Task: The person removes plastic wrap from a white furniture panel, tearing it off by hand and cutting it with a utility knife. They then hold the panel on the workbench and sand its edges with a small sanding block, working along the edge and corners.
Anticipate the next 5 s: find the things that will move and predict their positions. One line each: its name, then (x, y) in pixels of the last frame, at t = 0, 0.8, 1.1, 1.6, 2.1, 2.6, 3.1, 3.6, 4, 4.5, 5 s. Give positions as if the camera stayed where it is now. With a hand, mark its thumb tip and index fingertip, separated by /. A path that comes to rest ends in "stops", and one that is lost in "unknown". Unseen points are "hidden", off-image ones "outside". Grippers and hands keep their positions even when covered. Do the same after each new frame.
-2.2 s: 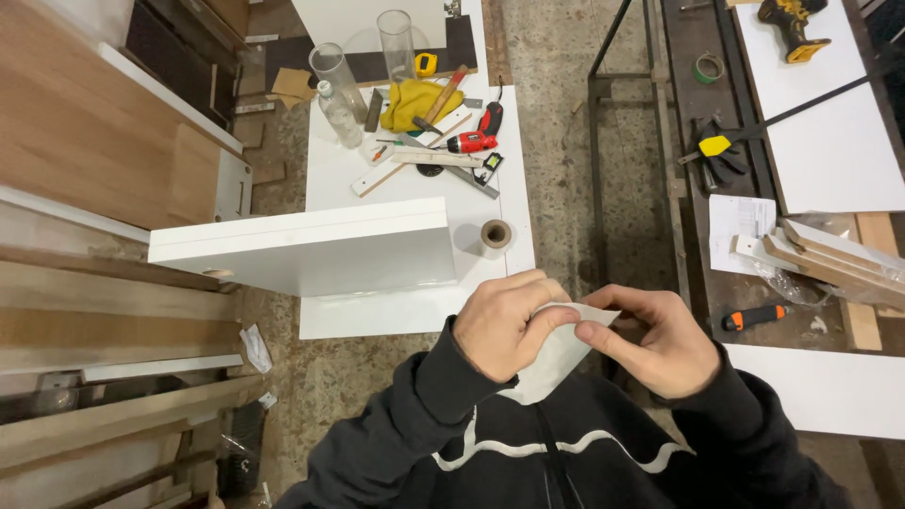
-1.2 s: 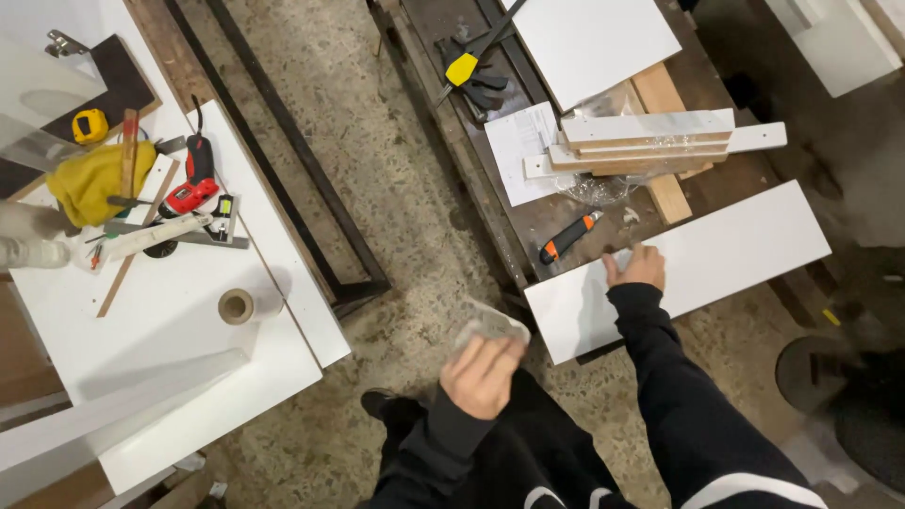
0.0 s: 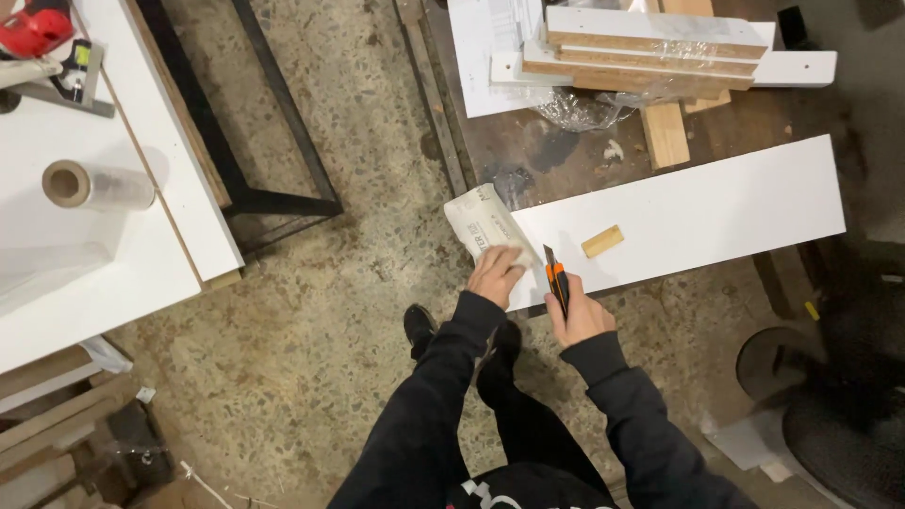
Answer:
sandpaper sheet: (486, 226) (511, 239) (517, 238) (520, 240) (510, 242) (507, 232) (523, 231) (521, 228) (517, 232) (502, 231) (466, 277)
orange and black utility knife: (557, 283) (535, 279) (531, 269) (548, 287) (581, 272) (576, 282) (549, 271) (554, 273) (627, 224) (624, 165) (624, 165)
small wooden sanding block: (602, 240) (602, 240) (602, 240) (602, 240) (602, 240) (602, 240) (602, 240) (602, 240) (602, 240) (596, 265) (453, 397)
left hand: (513, 281)/(521, 268) (503, 273)/(524, 227) (507, 274)/(527, 224) (506, 276)/(529, 226) (506, 276)/(531, 249) (519, 271)/(519, 251) (514, 274)/(525, 263) (512, 273)/(527, 262) (515, 273)/(524, 255) (526, 262)/(515, 260) (453, 376)/(452, 356)
right hand: (548, 294)/(563, 275) (537, 289)/(547, 270) (533, 280)/(542, 261) (552, 303)/(564, 288) (564, 285)/(590, 281) (565, 283)/(572, 281) (553, 278)/(563, 265) (563, 283)/(573, 273) (623, 240)/(637, 231) (590, 271)/(597, 255) (473, 397)/(488, 378)

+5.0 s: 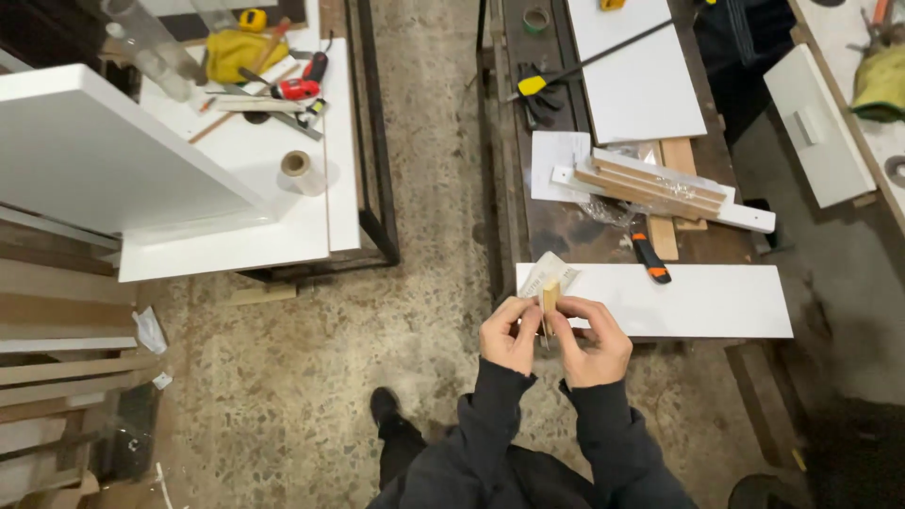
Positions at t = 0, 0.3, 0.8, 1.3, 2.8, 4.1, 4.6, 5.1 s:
small wooden sanding block: (550, 300) (392, 332) (98, 346) (4, 115) outside outside outside outside
left hand: (539, 310)/(537, 304) (435, 334)/(424, 303) (207, 350)/(184, 319) (74, 181)/outside (116, 145)/(59, 93) (113, 160)/(33, 91) stops
right hand: (558, 311)/(569, 301) (457, 326)/(458, 309) (294, 325)/(291, 298) (185, 139)/(174, 114) (150, 101)/(116, 83) (145, 105)/(125, 90) (147, 116)/(125, 100) (159, 107)/(139, 90)

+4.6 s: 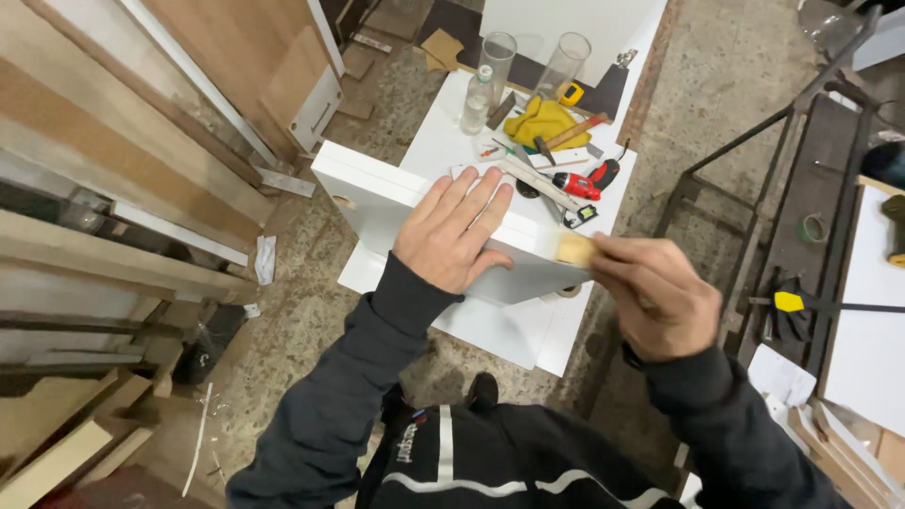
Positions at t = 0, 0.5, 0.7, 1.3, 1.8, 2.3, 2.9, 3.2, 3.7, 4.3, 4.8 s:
small wooden sanding block: (577, 250) (611, 273) (576, 248) (577, 255) (561, 245) (625, 269) (572, 239) (567, 217) (622, 336) (628, 337) (559, 271)
right hand: (603, 283)/(606, 267) (622, 284)/(627, 267) (607, 283)/(610, 262) (600, 287)/(602, 270) (594, 282)/(595, 263) (618, 289)/(621, 272) (597, 278)/(601, 261) (609, 259)/(613, 244) (641, 347)/(619, 265) (648, 368)/(621, 323) (596, 296)/(593, 272)

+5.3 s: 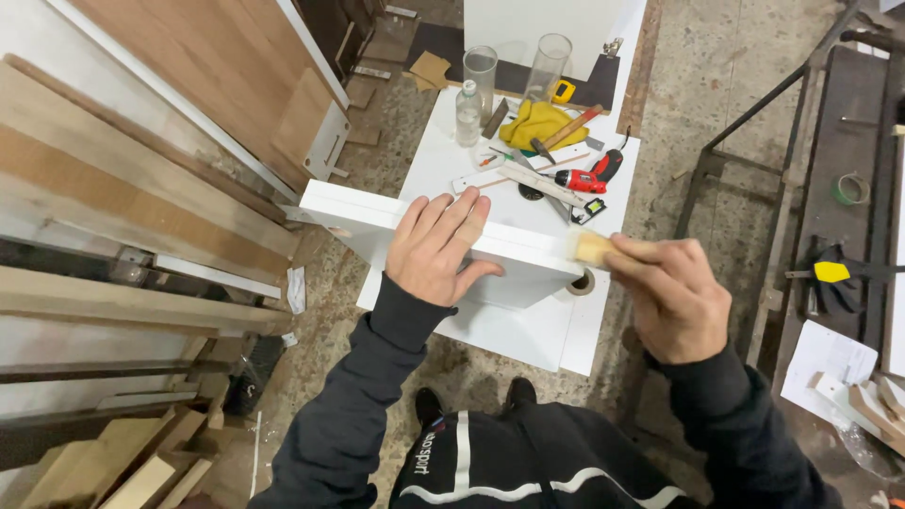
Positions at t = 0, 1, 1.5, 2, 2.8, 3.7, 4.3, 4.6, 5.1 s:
small wooden sanding block: (594, 250) (558, 261) (591, 260) (504, 298) (617, 268) (626, 272) (549, 249) (542, 248) (560, 250)
right hand: (585, 288)/(572, 269) (587, 279)/(578, 267) (575, 310)/(562, 289) (571, 298)/(560, 280) (616, 292)/(610, 279) (637, 293)/(636, 273) (580, 283)/(566, 262) (577, 278)/(563, 259) (583, 279)/(574, 268)

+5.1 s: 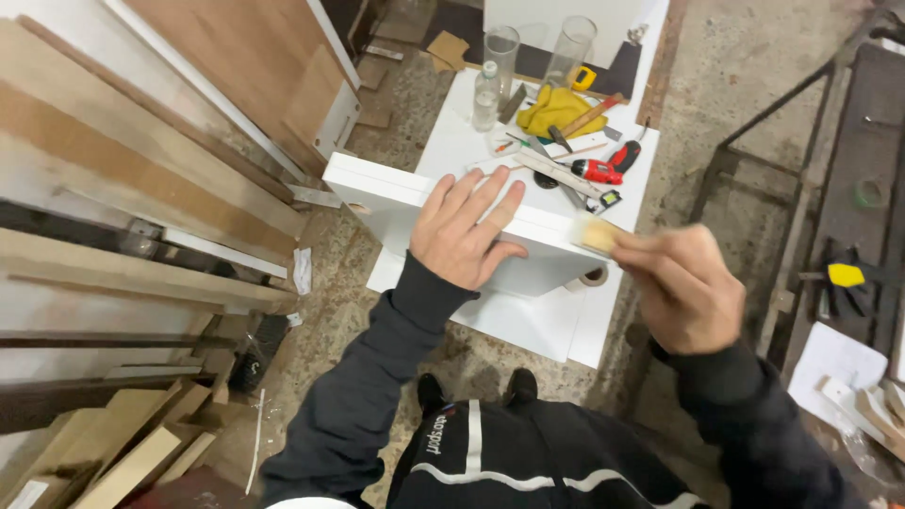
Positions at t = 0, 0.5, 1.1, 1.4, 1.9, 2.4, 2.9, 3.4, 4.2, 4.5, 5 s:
small wooden sanding block: (600, 236) (727, 237) (632, 285) (661, 304) (618, 321) (620, 304) (634, 283) (611, 238) (620, 237) (590, 216) (646, 220)
left hand: (525, 249)/(521, 182) (524, 258)/(521, 188) (544, 248)/(543, 189) (561, 278)/(561, 208) (603, 328)/(607, 291) (606, 325)/(610, 276) (603, 294)/(604, 264) (538, 243)/(526, 186) (538, 247)/(529, 191) stops
right hand: (621, 267)/(615, 255) (742, 267)/(741, 266) (647, 306)/(619, 247) (677, 347)/(670, 296) (637, 354)/(650, 337) (622, 353)/(632, 331) (638, 323)/(651, 305) (627, 270)/(630, 248) (621, 263)/(623, 246) (615, 250)/(616, 235) (629, 254)/(632, 239)

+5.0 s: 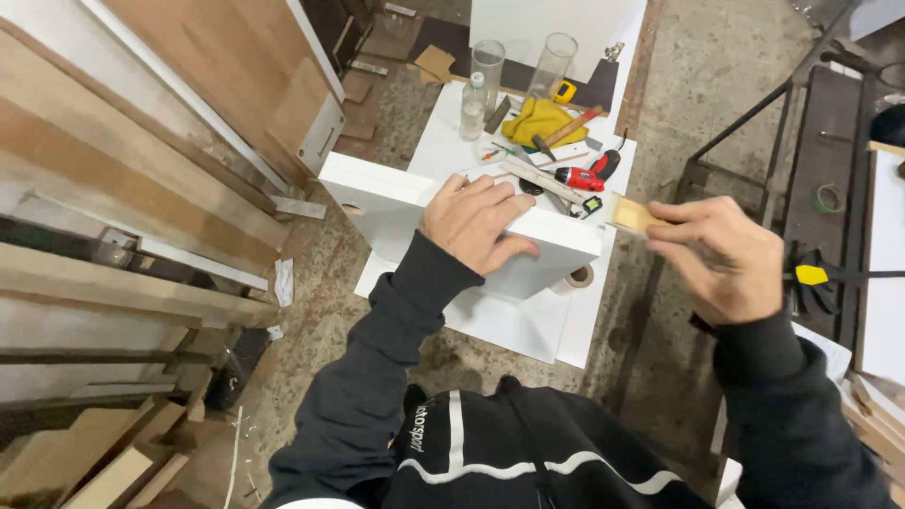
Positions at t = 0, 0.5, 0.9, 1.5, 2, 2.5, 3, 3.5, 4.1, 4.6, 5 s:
small wooden sanding block: (635, 218) (606, 238) (592, 235) (641, 220) (620, 240) (545, 263) (622, 307) (611, 306) (614, 285) (633, 291) (612, 283)
right hand: (621, 251)/(624, 236) (622, 259)/(626, 247) (619, 257)/(621, 245) (632, 246)/(639, 234) (620, 279)/(624, 264) (580, 285)/(583, 274) (637, 327)/(629, 263) (621, 317)/(598, 258) (623, 299)/(604, 233) (635, 306)/(615, 252) (618, 305)/(595, 236)

